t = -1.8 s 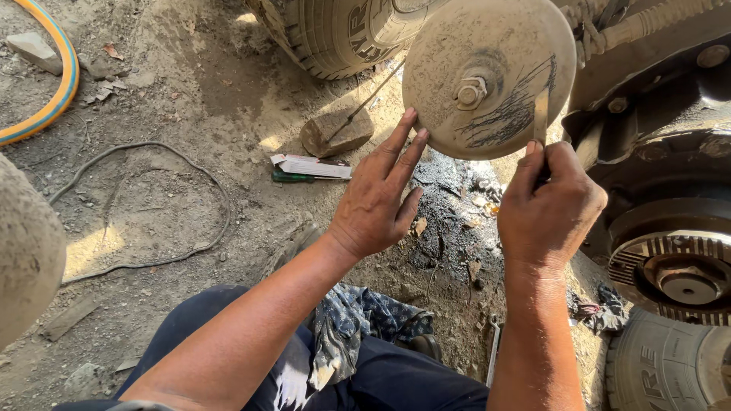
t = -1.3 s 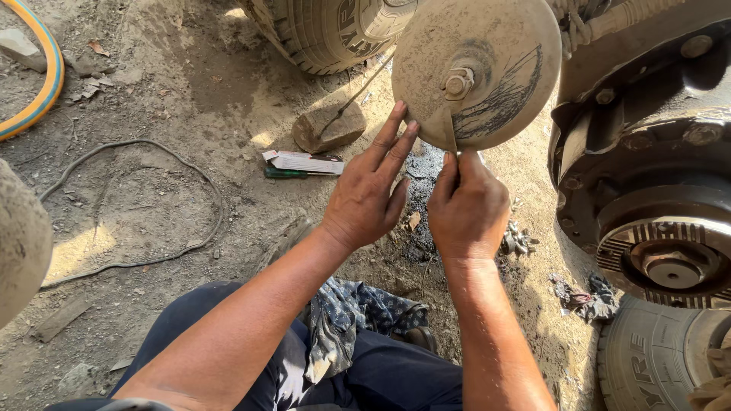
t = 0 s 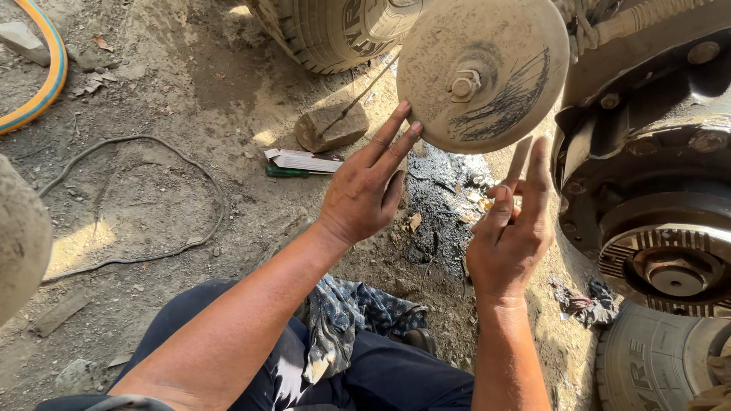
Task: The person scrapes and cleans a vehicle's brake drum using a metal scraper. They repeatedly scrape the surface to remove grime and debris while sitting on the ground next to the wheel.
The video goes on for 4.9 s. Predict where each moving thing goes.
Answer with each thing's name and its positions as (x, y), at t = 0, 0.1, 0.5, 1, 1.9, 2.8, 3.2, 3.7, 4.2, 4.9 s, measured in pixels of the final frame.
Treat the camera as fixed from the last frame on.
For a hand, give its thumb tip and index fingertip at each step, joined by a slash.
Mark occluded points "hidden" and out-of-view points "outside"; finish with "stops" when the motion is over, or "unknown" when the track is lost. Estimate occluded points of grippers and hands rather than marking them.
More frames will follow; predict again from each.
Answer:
metal scraper knife with dark purple handle: (513, 177) (511, 178) (574, 102) (595, 53) (557, 95) (563, 121) (552, 116) (567, 96) (575, 79) (579, 117)
right hand: (513, 193)/(538, 158) (512, 183)/(529, 143) (565, 133)/(570, 88) (622, 61)/(613, 79) (575, 86)/(581, 117) (572, 125)/(578, 129) (555, 150)/(554, 118) (567, 124)/(565, 101) (575, 95)/(569, 82) (571, 128)/(567, 106)

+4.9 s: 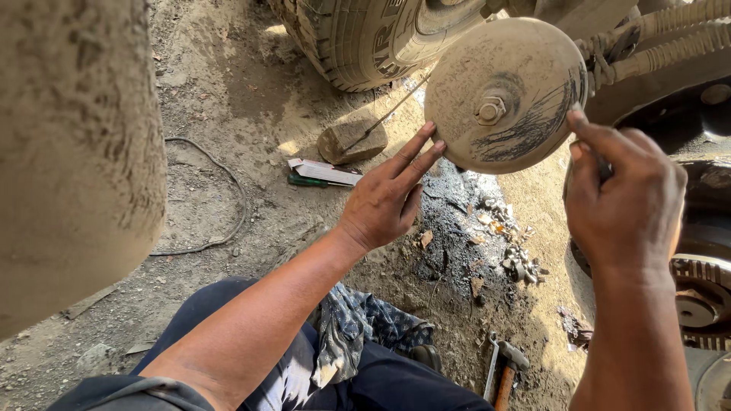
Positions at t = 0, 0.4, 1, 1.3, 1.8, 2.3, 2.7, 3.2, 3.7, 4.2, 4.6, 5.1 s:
metal scraper knife with dark purple handle: (587, 135) (593, 120) (588, 133) (590, 110) (596, 121) (592, 130) (574, 121) (559, 159) (559, 150) (572, 125) (570, 133) (593, 118)
right hand: (580, 145)/(576, 124) (580, 129)/(576, 104) (585, 149)/(579, 125) (577, 110)/(572, 92) (583, 127)/(580, 102) (596, 145)/(595, 146) (588, 120)/(585, 147) (577, 159)/(569, 177) (573, 151)/(563, 177) (586, 133)/(576, 151) (579, 137)/(575, 164) (598, 137)/(586, 155)

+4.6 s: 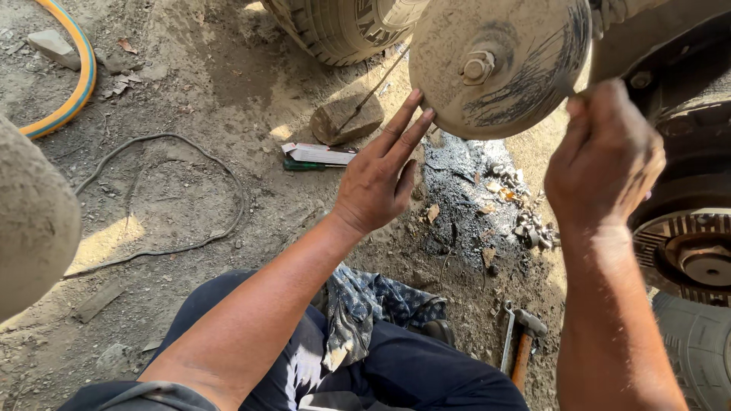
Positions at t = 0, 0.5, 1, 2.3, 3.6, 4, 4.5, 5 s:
metal scraper knife with dark purple handle: (573, 96) (599, 76) (511, 187) (579, 104) (595, 99) (520, 131) (435, 161) (425, 86)
left hand: (408, 167)/(432, 109) (410, 164)/(437, 108) (457, 186)/(464, 162) (426, 217)/(407, 212) (416, 231)/(398, 217) (435, 224)/(419, 222) (433, 172)/(433, 151) (418, 78)/(410, 109)
right hand: (583, 100)/(580, 130) (604, 97)/(592, 119) (509, 187)/(536, 157) (580, 96)/(602, 126) (585, 95)/(590, 128) (515, 139)/(517, 155) (468, 185)/(465, 184) (404, 296)/(404, 299)

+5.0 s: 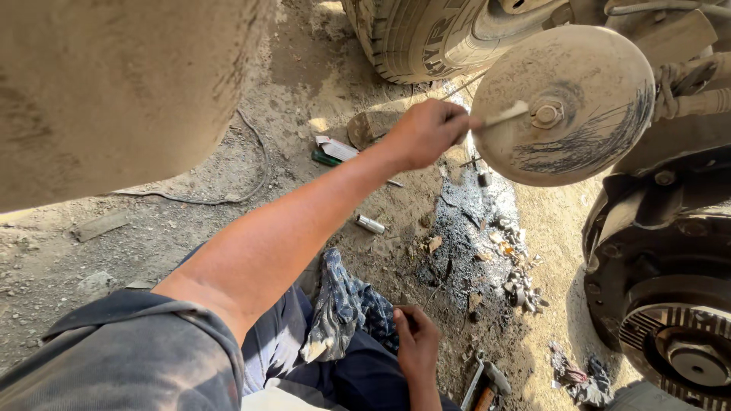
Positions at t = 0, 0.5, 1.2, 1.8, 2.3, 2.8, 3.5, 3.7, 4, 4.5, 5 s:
metal scraper knife with dark purple handle: (482, 122) (479, 100) (482, 128) (500, 107) (429, 146) (602, 213) (632, 141) (668, 129) (642, 153) (634, 161) (634, 179)
left hand: (479, 114)/(462, 138) (479, 109)/(465, 136) (489, 129)/(472, 153) (503, 114)/(476, 143) (435, 149)/(431, 168) (560, 132)/(540, 63) (594, 115)/(569, 125) (585, 110)/(565, 127) (587, 105)/(579, 117) stops
right hand: (398, 312)/(396, 316) (391, 316)/(390, 319) (384, 316)/(385, 320) (383, 315)/(384, 315) (392, 306)/(391, 302) (611, 234)/(659, 201) (634, 162)/(648, 128) (670, 141)/(688, 107) (644, 183)/(645, 148) (643, 194)/(649, 162) (646, 206)/(648, 170)

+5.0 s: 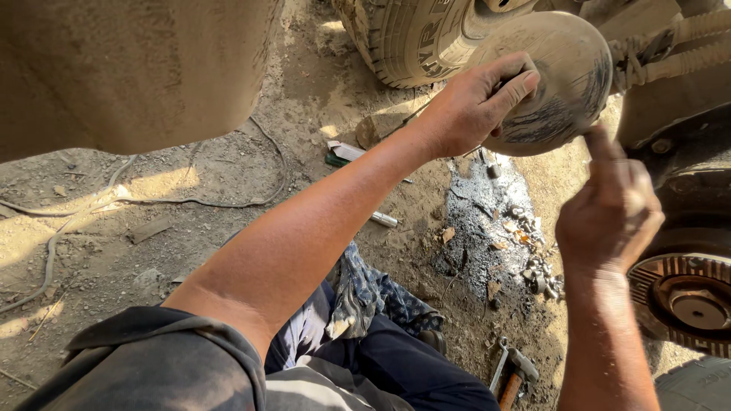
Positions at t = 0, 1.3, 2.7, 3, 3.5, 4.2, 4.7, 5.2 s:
metal scraper knife with dark purple handle: (592, 135) (589, 33) (604, 99) (612, 97) (604, 119) (611, 116) (622, 96) (610, 97)
left hand: (534, 75)/(534, 84) (528, 80)/(532, 90) (390, 208)/(384, 205) (390, 208)/(383, 206) (389, 208)/(383, 207) (478, 166)/(495, 106) (458, 172)/(477, 125) (451, 173)/(472, 124)
right hand: (607, 158)/(601, 124) (599, 66)/(597, 42) (608, 138)/(605, 114) (628, 137)/(626, 115) (615, 139)/(620, 110) (613, 160)/(621, 128) (635, 152)/(636, 122) (621, 131)/(627, 100)

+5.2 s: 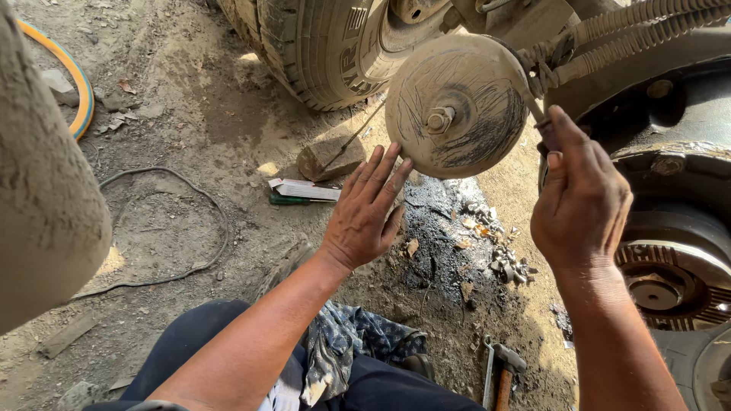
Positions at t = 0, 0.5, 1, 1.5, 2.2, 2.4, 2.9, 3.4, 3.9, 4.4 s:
metal scraper knife with dark purple handle: (540, 119) (554, 125) (504, 189) (498, 196) (419, 172) (390, 146) (389, 161) (373, 141) (396, 167) (390, 161)
left hand: (400, 207)/(409, 158) (399, 206)/(409, 158) (399, 207)/(411, 159) (394, 203)/(407, 158) (407, 195)/(413, 173) (377, 164)/(388, 142) (376, 169)/(394, 148) (372, 168)/(385, 147) (377, 171)/(385, 160) (377, 177)/(395, 156)
right hand: (557, 153)/(557, 120) (571, 151)/(569, 124) (532, 195)/(526, 172) (513, 213)/(507, 181) (384, 311)/(413, 272) (375, 338)/(396, 302) (370, 329)/(379, 304) stops

